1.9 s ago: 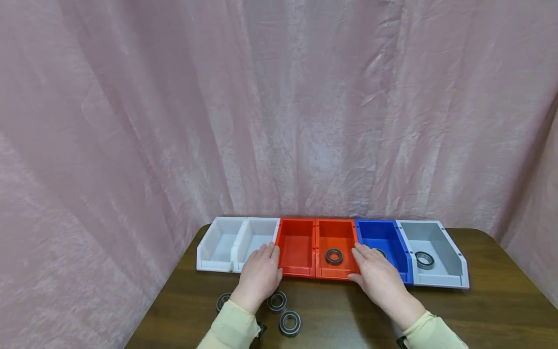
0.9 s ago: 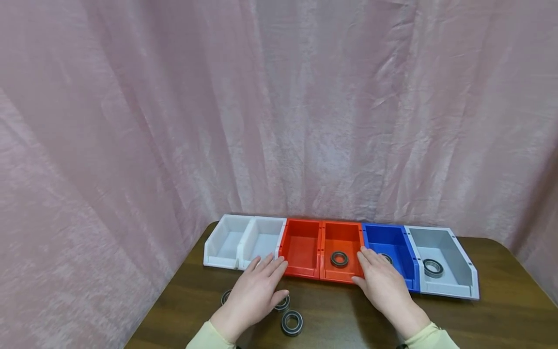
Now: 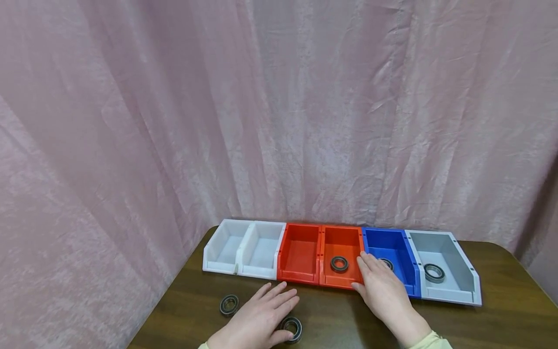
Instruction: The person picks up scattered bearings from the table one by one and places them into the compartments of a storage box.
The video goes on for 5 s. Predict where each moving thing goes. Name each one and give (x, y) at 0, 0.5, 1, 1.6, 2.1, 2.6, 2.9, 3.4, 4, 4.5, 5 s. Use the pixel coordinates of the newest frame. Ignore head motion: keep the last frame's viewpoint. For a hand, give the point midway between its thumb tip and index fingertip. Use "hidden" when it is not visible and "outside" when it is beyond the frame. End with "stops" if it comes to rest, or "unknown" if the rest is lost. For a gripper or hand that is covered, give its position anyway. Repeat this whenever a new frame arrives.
metal ball bearing: (291, 329) (291, 329) (291, 329) (291, 329) (291, 329) (291, 329) (291, 329) (291, 330) (294, 323) (295, 309) (297, 298)
left hand: (295, 315) (296, 324) (295, 325) (293, 326) (293, 327) (293, 328) (293, 329) (293, 328) (294, 323) (295, 308) (297, 298)

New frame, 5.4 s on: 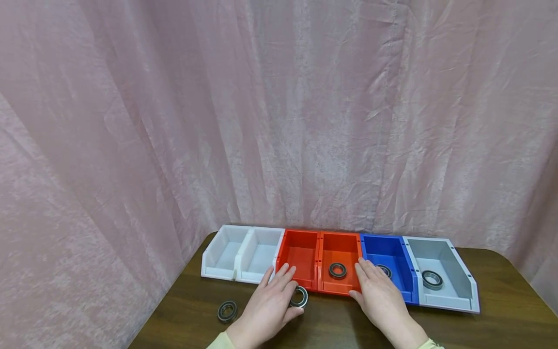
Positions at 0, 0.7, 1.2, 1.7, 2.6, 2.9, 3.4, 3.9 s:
metal ball bearing: (297, 297) (300, 281) (302, 272) (301, 266) (302, 262) stops
left hand: (297, 296) (299, 282) (301, 272) (300, 268) unknown

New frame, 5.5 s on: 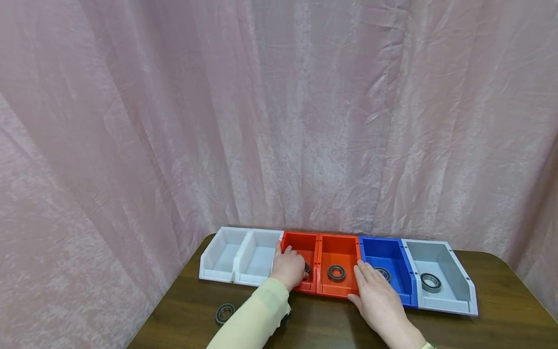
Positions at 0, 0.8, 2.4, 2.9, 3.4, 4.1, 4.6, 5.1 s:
left hand: (301, 271) (300, 274) (300, 257) (296, 263) (293, 271) (285, 283) (285, 293) (285, 302)

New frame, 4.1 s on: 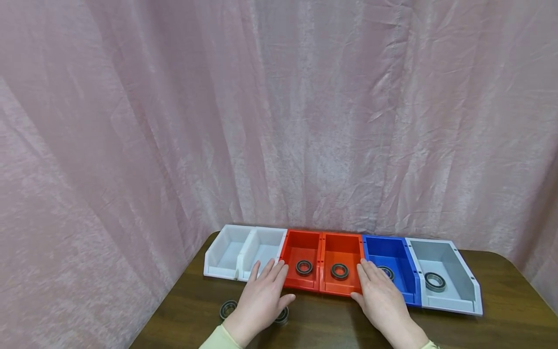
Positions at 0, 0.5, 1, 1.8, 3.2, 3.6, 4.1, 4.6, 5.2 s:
left hand: (288, 281) (288, 290) (288, 300) (285, 309) unknown

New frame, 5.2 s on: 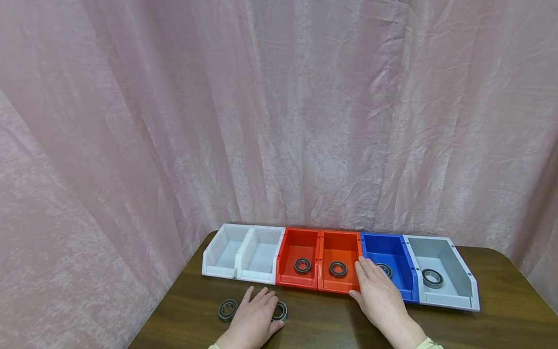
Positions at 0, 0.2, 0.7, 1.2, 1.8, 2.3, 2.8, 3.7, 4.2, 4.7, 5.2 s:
metal ball bearing: (278, 310) (278, 310) (278, 311) (279, 309) (276, 300) (273, 289) (270, 279) (265, 261) (260, 257) (257, 254) (255, 251)
left hand: (279, 311) (279, 311) (279, 312) (280, 309) (277, 297) (273, 287) (270, 278) (266, 262) (261, 258) (257, 255) (255, 252)

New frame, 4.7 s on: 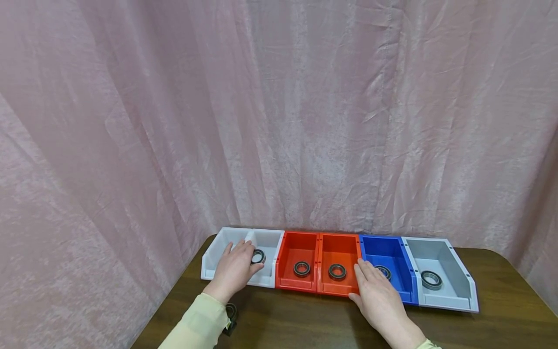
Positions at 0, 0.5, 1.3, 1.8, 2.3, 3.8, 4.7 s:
metal ball bearing: (256, 257) (254, 254) (254, 254) (256, 255) (259, 257) (265, 264) (265, 266)
left hand: (256, 258) (254, 255) (253, 255) (256, 255) (260, 257) (265, 266) (265, 269)

